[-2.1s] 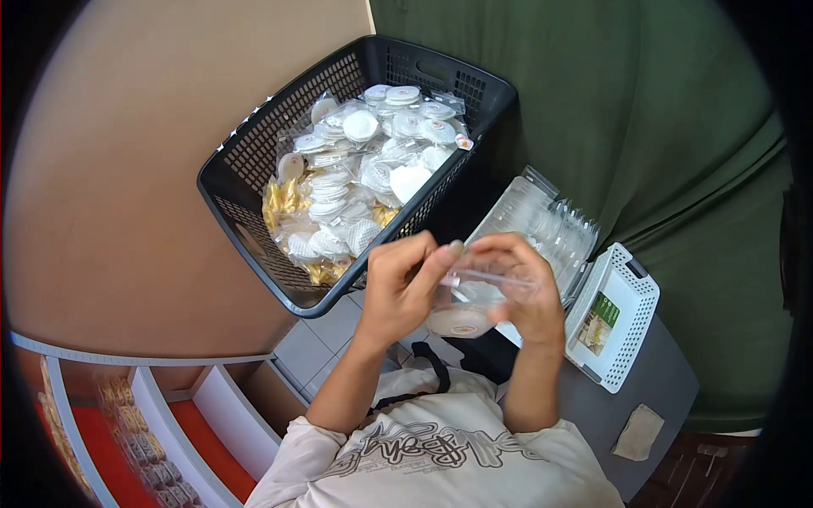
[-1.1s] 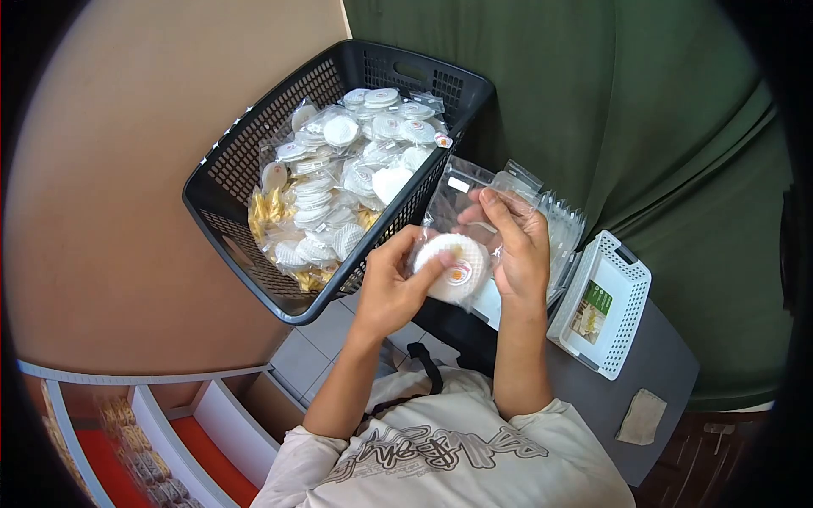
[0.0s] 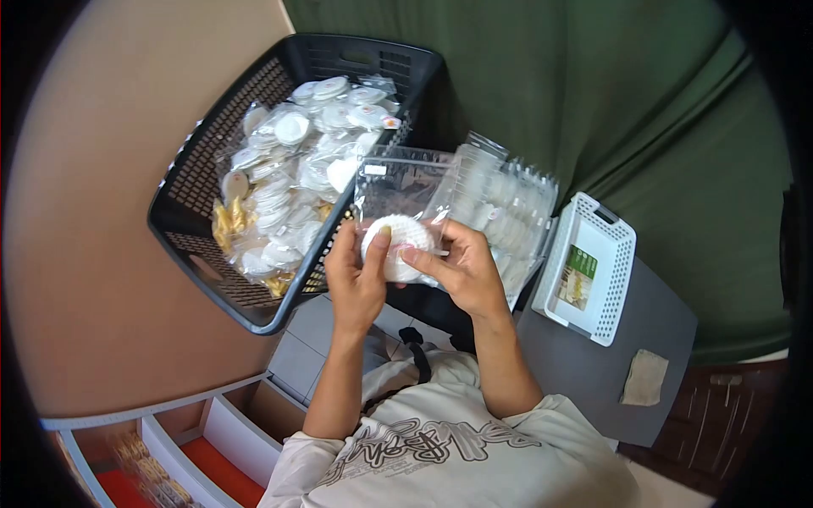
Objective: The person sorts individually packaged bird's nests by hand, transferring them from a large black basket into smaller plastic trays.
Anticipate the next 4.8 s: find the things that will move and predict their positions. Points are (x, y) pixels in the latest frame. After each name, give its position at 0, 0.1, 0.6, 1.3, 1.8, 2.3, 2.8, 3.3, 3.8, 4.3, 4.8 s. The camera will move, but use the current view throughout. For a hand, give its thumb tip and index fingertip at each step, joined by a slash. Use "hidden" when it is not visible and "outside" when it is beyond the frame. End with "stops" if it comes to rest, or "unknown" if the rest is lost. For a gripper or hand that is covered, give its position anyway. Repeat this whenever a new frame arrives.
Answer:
bagged round white bird's nest: (400, 235) (400, 254) (500, 267) (504, 265) (509, 272) (509, 270) (502, 268) (502, 268) hidden hidden hidden
bagged heart-shaped white bird's nest: (343, 174) (343, 174) (343, 174) (343, 174) (343, 174) (343, 174) (343, 174) (343, 174) (332, 173) (331, 159) (212, 185)
left hand: (385, 232)/(385, 230) (394, 256)/(386, 245) (448, 270)/(439, 246) (489, 280)/(488, 249) (486, 284)/(487, 265) (485, 284)/(490, 254) (453, 322)/(458, 301) (301, 354)/(302, 354) (279, 309)/(283, 304) (248, 331)/(253, 328) (133, 242)/(135, 242)
right hand: (406, 254)/(406, 234) (430, 266)/(418, 255) (517, 242)/(519, 222) (524, 243)/(518, 236) (538, 274)/(533, 270) (502, 304)/(504, 291) (501, 312)/(506, 312) (402, 199)/(405, 195) (293, 164)/(301, 155) (297, 134)/(309, 124) (175, 142)/(186, 147)

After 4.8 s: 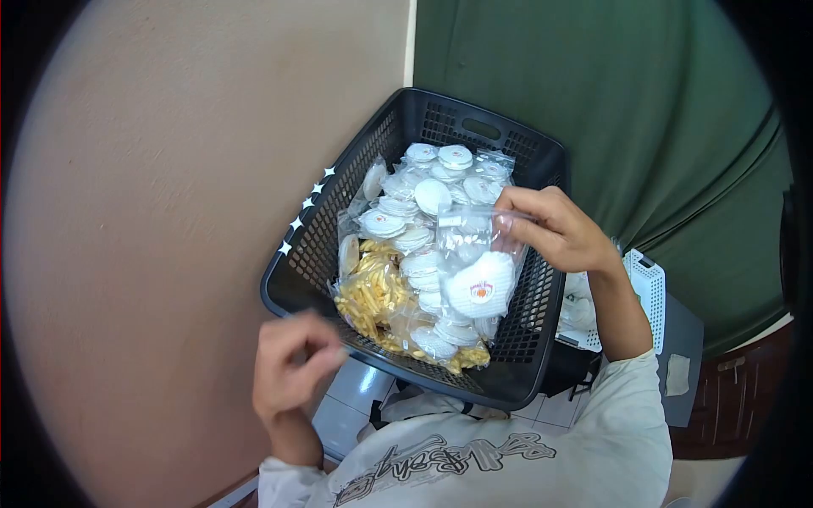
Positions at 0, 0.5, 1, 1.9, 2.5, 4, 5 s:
bagged heart-shaped white bird's nest: (479, 273) (451, 310) (438, 338) (482, 250) (476, 237) (630, 310) (590, 307)
bagged white bird's nest with pointed tip: hidden hidden hidden hidden hidden (611, 271) (476, 256)
left hand: (345, 354)/(334, 350) (452, 300)/(440, 304) (439, 345)/(398, 346) (420, 195)/(434, 211) (477, 234)/(462, 248) (606, 354)/(603, 317) (491, 254)/(454, 262)
right hand: (501, 224)/(503, 233) (465, 308)/(456, 298) (456, 335)/(464, 329) (485, 306)/(480, 240) (493, 283)/(482, 234) (665, 303)/(659, 299) (595, 310)/(595, 299)

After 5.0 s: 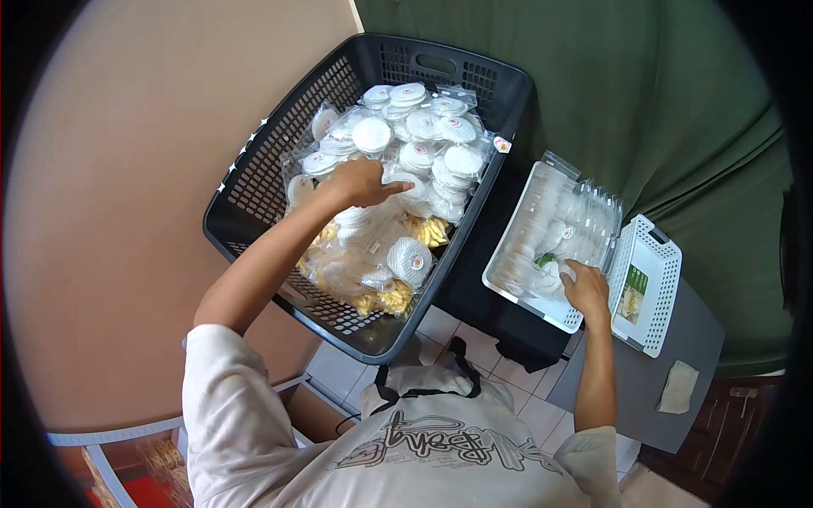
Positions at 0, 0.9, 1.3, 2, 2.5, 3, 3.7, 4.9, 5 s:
bagged white bird's nest with pointed tip: (396, 193) (446, 158) (450, 209) (448, 224) (489, 269) (486, 289) (498, 391) (575, 272) (568, 269)
left hand: (407, 190)/(368, 198) (455, 243)/(389, 210) (433, 197)/(431, 214) (405, 212)/(421, 231) (476, 224)/(467, 228) (466, 226)/(474, 246) (531, 395)/(490, 388) (568, 331)/(565, 331) (567, 332)/(566, 329)
right hand: (564, 279)/(569, 265) (479, 200)/(476, 161) (470, 244)/(461, 190) (466, 290)/(465, 226) (517, 235)/(504, 231) (526, 261)/(508, 253) (556, 389)/(578, 375) (606, 261)/(599, 255) (598, 258)/(591, 254)

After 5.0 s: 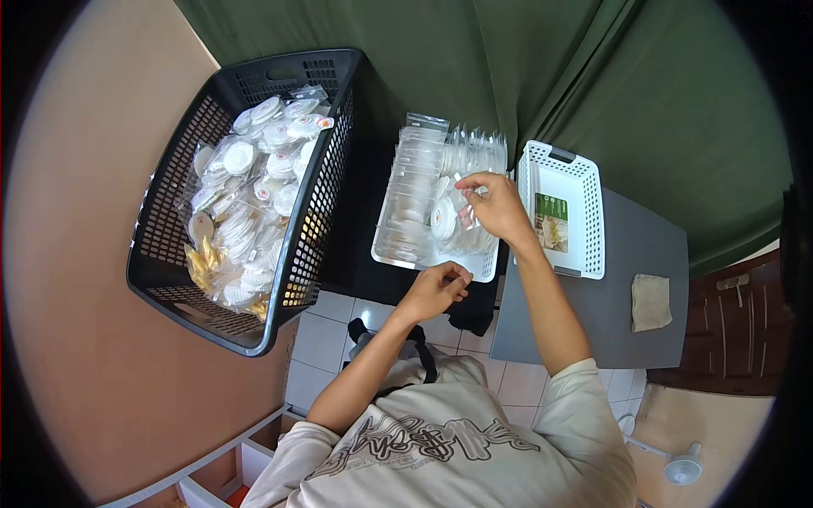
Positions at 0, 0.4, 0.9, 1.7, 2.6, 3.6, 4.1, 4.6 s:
bagged ridged white bird's nest: hidden hidden hidden hidden hidden (228, 267) (268, 259) (170, 248)
left hand: (467, 280)/(468, 278) (468, 276)/(465, 267) (459, 269)/(464, 257) (419, 231)/(405, 222) (465, 267)/(452, 265) (345, 349)/(370, 310) (173, 337)/(180, 322) (171, 237)/(163, 222)
right hand: (467, 192)/(458, 192) (478, 199)/(472, 193) (462, 204)/(463, 195) (451, 216)/(449, 213) (486, 271)/(487, 274) (387, 207)/(387, 198) (248, 229)/(239, 235) (177, 213)/(175, 208)

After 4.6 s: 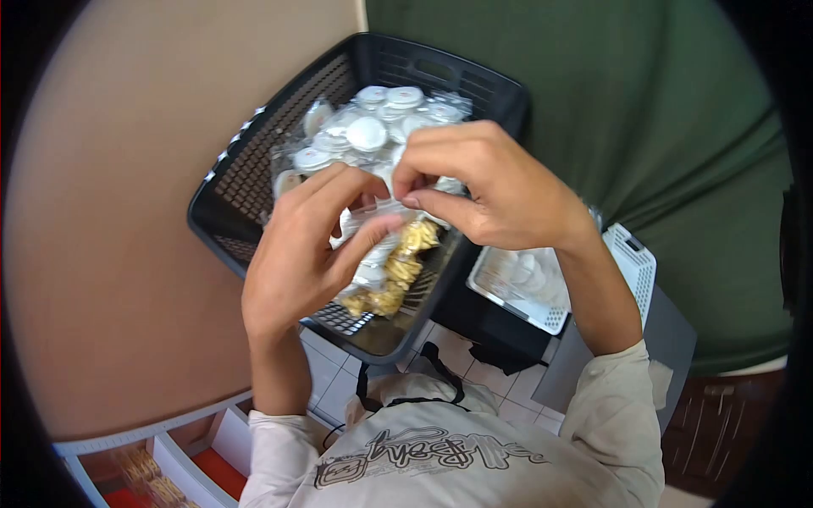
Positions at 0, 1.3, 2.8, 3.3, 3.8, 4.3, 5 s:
bagged ridged white bird's nest: (379, 235) (581, 386) (571, 326) (559, 333) (592, 333) (582, 271) (557, 263)
left hand: (389, 222)/(377, 197) (580, 388)/(548, 396) (576, 343)/(567, 314) (558, 327)/(558, 319) (561, 327)/(563, 316) (558, 307)/(543, 285) (552, 306)/(545, 284)
right hand: (420, 201)/(418, 193) (601, 386)/(618, 380) (605, 304)/(600, 301) (595, 316)/(590, 315) (622, 323)/(621, 319) (609, 265)/(605, 255) (557, 265)/(564, 250)

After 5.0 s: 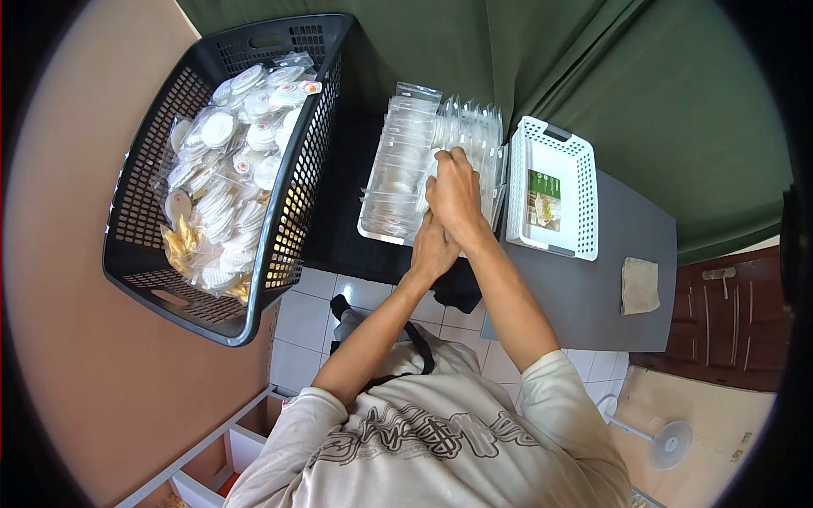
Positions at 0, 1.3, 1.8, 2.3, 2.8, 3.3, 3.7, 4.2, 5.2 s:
bagged oval white bird's nest: hidden hidden (188, 271) (206, 255) (129, 205) (95, 228) (188, 349) (161, 235) (380, 274)
left hand: (458, 228)/(445, 207) (451, 244)/(432, 212) (279, 408)/(305, 360) (89, 340)/(98, 311) (90, 239)/(105, 208) (131, 162)/(147, 174) (252, 252)/(226, 268) (119, 188)/(141, 225) (333, 165)/(351, 185)
right hand: (437, 181)/(441, 160) (435, 178)/(437, 177) (267, 167)/(269, 155) (232, 272)/(227, 261) (163, 222)/(184, 213) (175, 176)/(183, 106) (239, 272)/(259, 250) (540, 174)/(540, 171) (388, 165)/(377, 177)

